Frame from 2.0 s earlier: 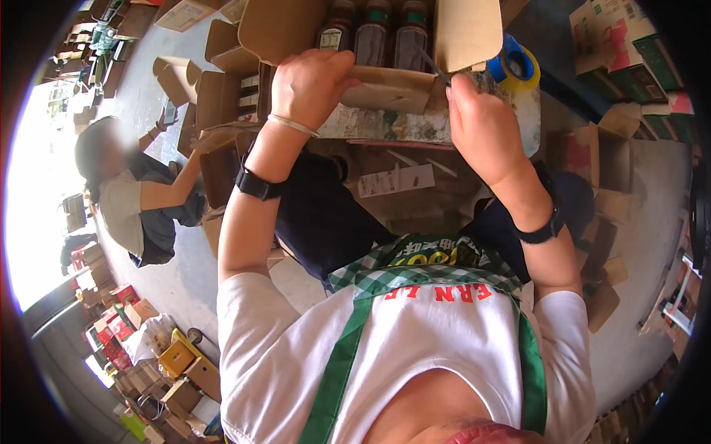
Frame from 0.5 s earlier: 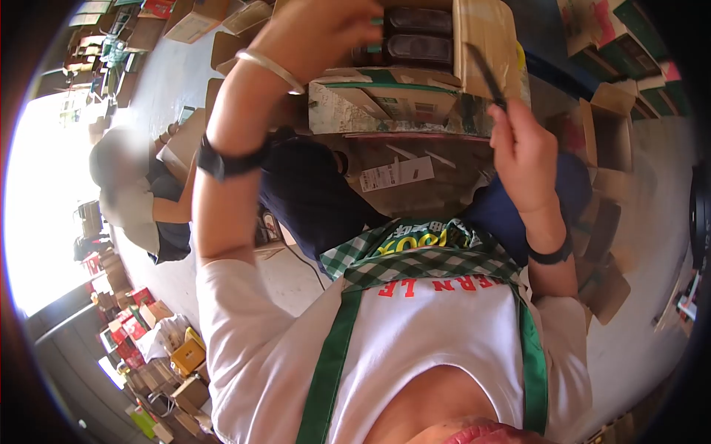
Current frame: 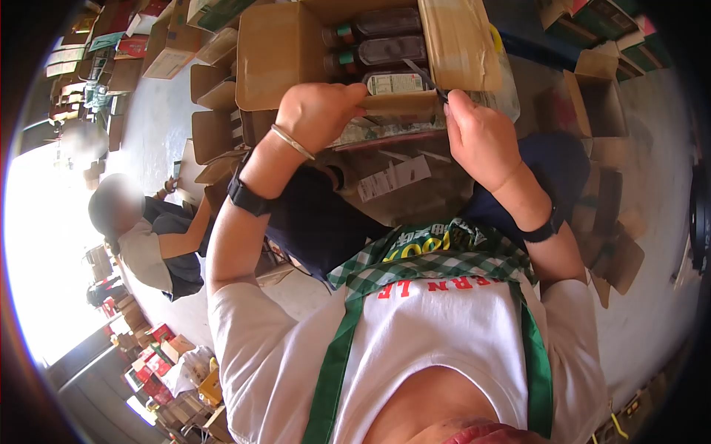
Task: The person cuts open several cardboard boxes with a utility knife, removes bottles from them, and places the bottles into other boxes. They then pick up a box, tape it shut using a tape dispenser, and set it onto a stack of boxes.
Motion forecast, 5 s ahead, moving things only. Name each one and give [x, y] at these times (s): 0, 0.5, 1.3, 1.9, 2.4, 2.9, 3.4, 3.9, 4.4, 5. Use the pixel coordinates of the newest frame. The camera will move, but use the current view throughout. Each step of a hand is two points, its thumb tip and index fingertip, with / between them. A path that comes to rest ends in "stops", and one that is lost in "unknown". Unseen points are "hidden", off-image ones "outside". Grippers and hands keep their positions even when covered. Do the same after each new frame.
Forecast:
open cardboard box of bottles with taped flaps: [372, 55] [376, 58] [341, 50] [342, 52] [343, 48] [338, 59] [349, 49] [337, 46] stops
slim metal utility knife: [431, 83] [445, 107] [452, 70] [409, 72] [440, 101] [529, 58] [431, 96] [439, 80] [445, 80] [434, 89]
left hand: [361, 111]/[351, 102] [359, 113]/[348, 102] [346, 91]/[332, 47] [329, 92]/[320, 81] [323, 97]/[318, 83] [454, 46]/[446, 2] [361, 110]/[346, 80] [361, 94]/[347, 88] [365, 95]/[350, 86] [360, 100]/[343, 89]
right hand: [450, 112]/[458, 114] [456, 128]/[459, 128] [473, 99]/[478, 104] [424, 99]/[429, 99] [439, 126]/[441, 125] [524, 89]/[514, 90] [432, 109]/[442, 112] [420, 98]/[422, 83] [427, 105]/[428, 98] [422, 100]/[417, 92]

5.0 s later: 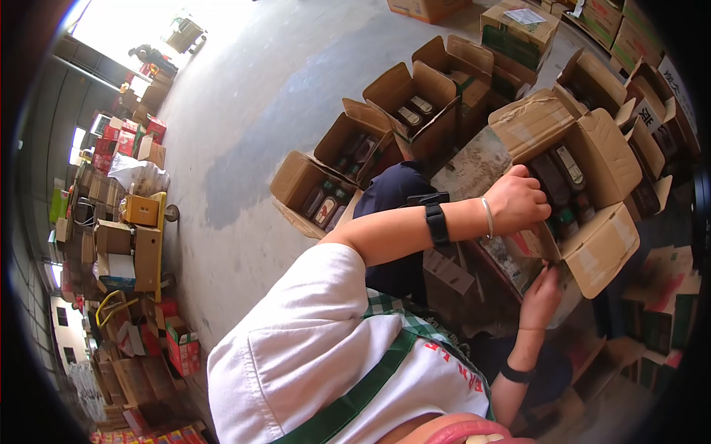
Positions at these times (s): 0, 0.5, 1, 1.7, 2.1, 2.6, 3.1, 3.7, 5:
open cardboard box of bottles with taped flaps: [559, 189] [558, 198] [550, 198] [491, 188] [192, 273] [273, 269] [291, 245] stops
slim metal utility knife: [547, 264] [538, 297] hidden hidden hidden hidden hidden [555, 288] [555, 288]
left hand: [529, 231]/[533, 216] [519, 230]/[527, 224] [492, 110]/[472, 106] [362, 22]/[360, 44] [113, 277]/[101, 255] [232, 282]/[238, 291] [222, 215]/[223, 216] [671, 212]/[652, 213] [634, 289]/[613, 284]
right hand: [545, 270]/[546, 261] [538, 302]/[543, 292] [623, 284]/[601, 271] [674, 187]/[667, 143] [210, 263]/[225, 258] [276, 245]/[278, 240] [444, 221]/[455, 215] unknown

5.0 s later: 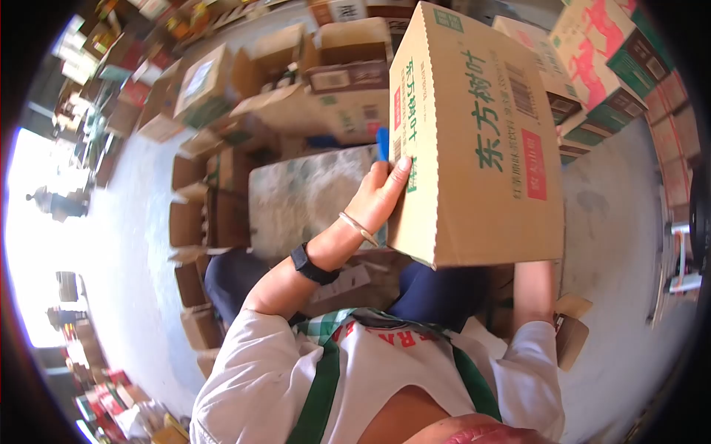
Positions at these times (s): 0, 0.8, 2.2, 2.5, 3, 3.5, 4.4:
slim metal utility knife: [401, 211] [401, 211] hidden hidden hidden hidden [305, 212]
green and brown printed tea carton: [475, 144] [271, 252] [323, 239] [317, 234] [319, 231] [317, 228] [302, 245]
left hand: [402, 161]/[400, 173] [257, 280]/[260, 291] [278, 268]/[240, 223] [282, 266]/[245, 222] [281, 286]/[254, 228] [278, 271]/[255, 217] [318, 287]/[297, 238]

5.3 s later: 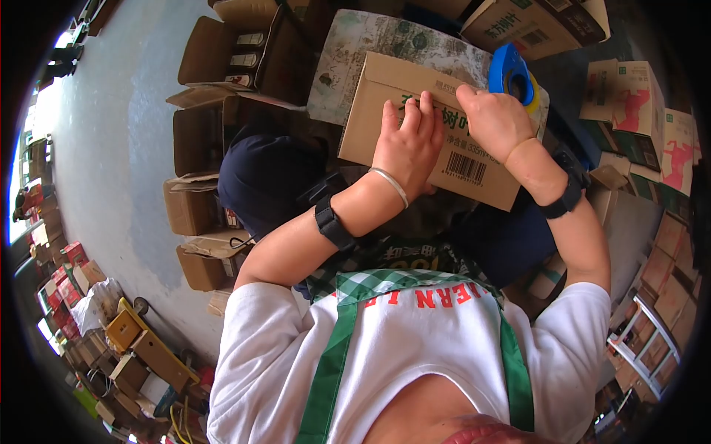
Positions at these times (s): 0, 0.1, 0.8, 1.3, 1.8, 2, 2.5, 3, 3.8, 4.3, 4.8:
slim metal utility knife: [458, 89] [465, 92] [459, 84] [475, 88] [520, 95] [508, 98] [506, 91] [505, 99] [472, 101] [482, 116] [507, 137]
green and brown printed tea carton: [433, 131] [434, 131] [433, 133] [436, 131] [455, 129] [458, 131] [463, 131] [465, 133] [468, 128] [468, 131] [451, 125]
left hand: [424, 183]/[436, 111] [425, 184]/[437, 112] [426, 184]/[436, 112] [431, 187]/[435, 112] [482, 183]/[460, 113] [490, 185]/[468, 113] [401, 186]/[431, 130] [420, 158]/[438, 126] [412, 166]/[438, 124] [407, 172]/[435, 129] [386, 146]/[420, 119]
right hand: [472, 107]/[472, 103] [480, 111]/[480, 105] [483, 98]/[482, 94] [496, 98]/[495, 96] [524, 103]/[527, 107] [513, 106]/[518, 108] [513, 104]/[516, 103] [510, 105]/[513, 112] [468, 99]/[471, 102] [478, 108]/[476, 114] [505, 116]/[502, 128]

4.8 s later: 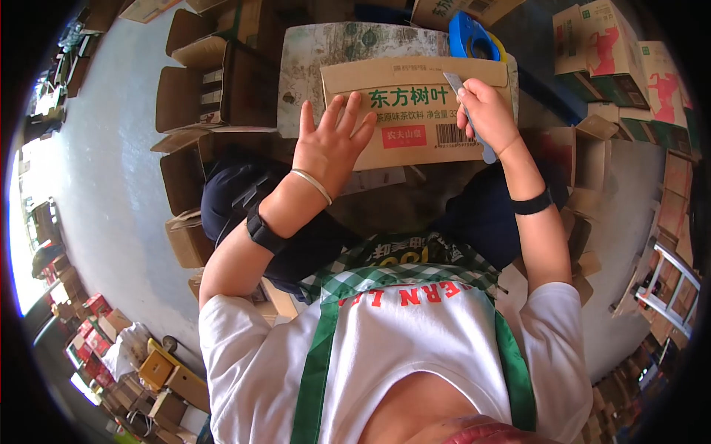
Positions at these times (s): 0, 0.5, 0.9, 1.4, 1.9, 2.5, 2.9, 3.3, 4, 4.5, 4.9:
slim metal utility knife: [467, 111] [457, 108] [499, 107] [506, 111] [496, 90] hidden hidden hidden hidden hidden hidden
green and brown printed tea carton: [416, 113] [418, 113] [409, 107] [410, 109] [410, 109] [431, 92] [452, 93] [434, 91] [436, 89] [439, 83] [422, 92]
left hand: [346, 150]/[371, 116] [392, 94]/[394, 81] [435, 64]/[427, 59] [283, 25]/[293, 27] [175, 66]/[173, 66] [303, 90]/[316, 87] [413, 90]/[424, 64] [439, 117]/[455, 91] [474, 118]/[453, 97] [446, 138]/[411, 124] [355, 157]/[321, 114]
right hand: [459, 90]/[459, 103] [453, 83]/[448, 94] [509, 88]/[502, 95] [514, 81]/[507, 86] [496, 88]/[504, 91] [518, 54]/[501, 47] [466, 72]/[479, 10] [427, 48]/outside [438, 46]/outside [437, 40]/outside [449, 19]/outside

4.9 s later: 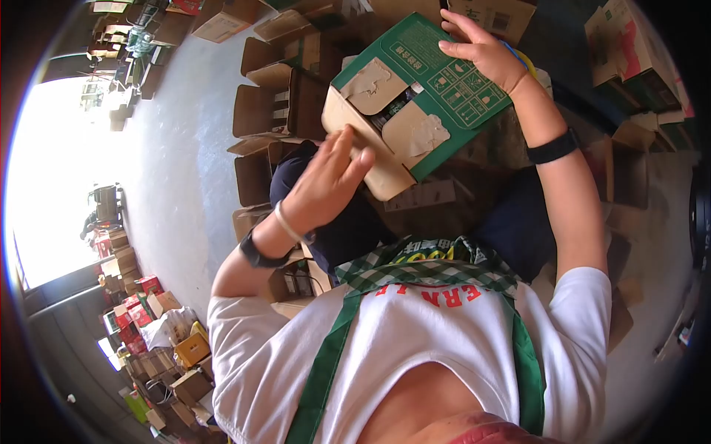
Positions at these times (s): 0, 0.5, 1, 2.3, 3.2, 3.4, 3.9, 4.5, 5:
green and brown printed tea carton: [420, 105] [438, 107] [429, 116] [431, 84] [399, 102] [403, 107] [477, 153] [509, 162] [492, 167]
open carton with green-striped torn flap: [598, 260] [598, 260] [598, 260] [598, 260] [598, 260] [598, 260] [598, 260] [581, 266] [532, 326]
left hand: [366, 154]/[349, 126] [403, 46]/[420, 22] [441, 86]/[413, 87] [423, 144]/[415, 134] [431, 173]/[412, 112] [439, 192]/[426, 111] [473, 230]/[509, 158] [481, 196]/[534, 131] [450, 194]/[514, 122]
right hand: [438, 44]/[437, 13] [473, 135]/[475, 133] [398, 47]/[376, 25] [518, 61]/[494, 25] [578, 142]/[587, 131] [578, 139]/[583, 126] [619, 269]/[638, 266] [576, 303]/[565, 304] [515, 358]/[507, 358]

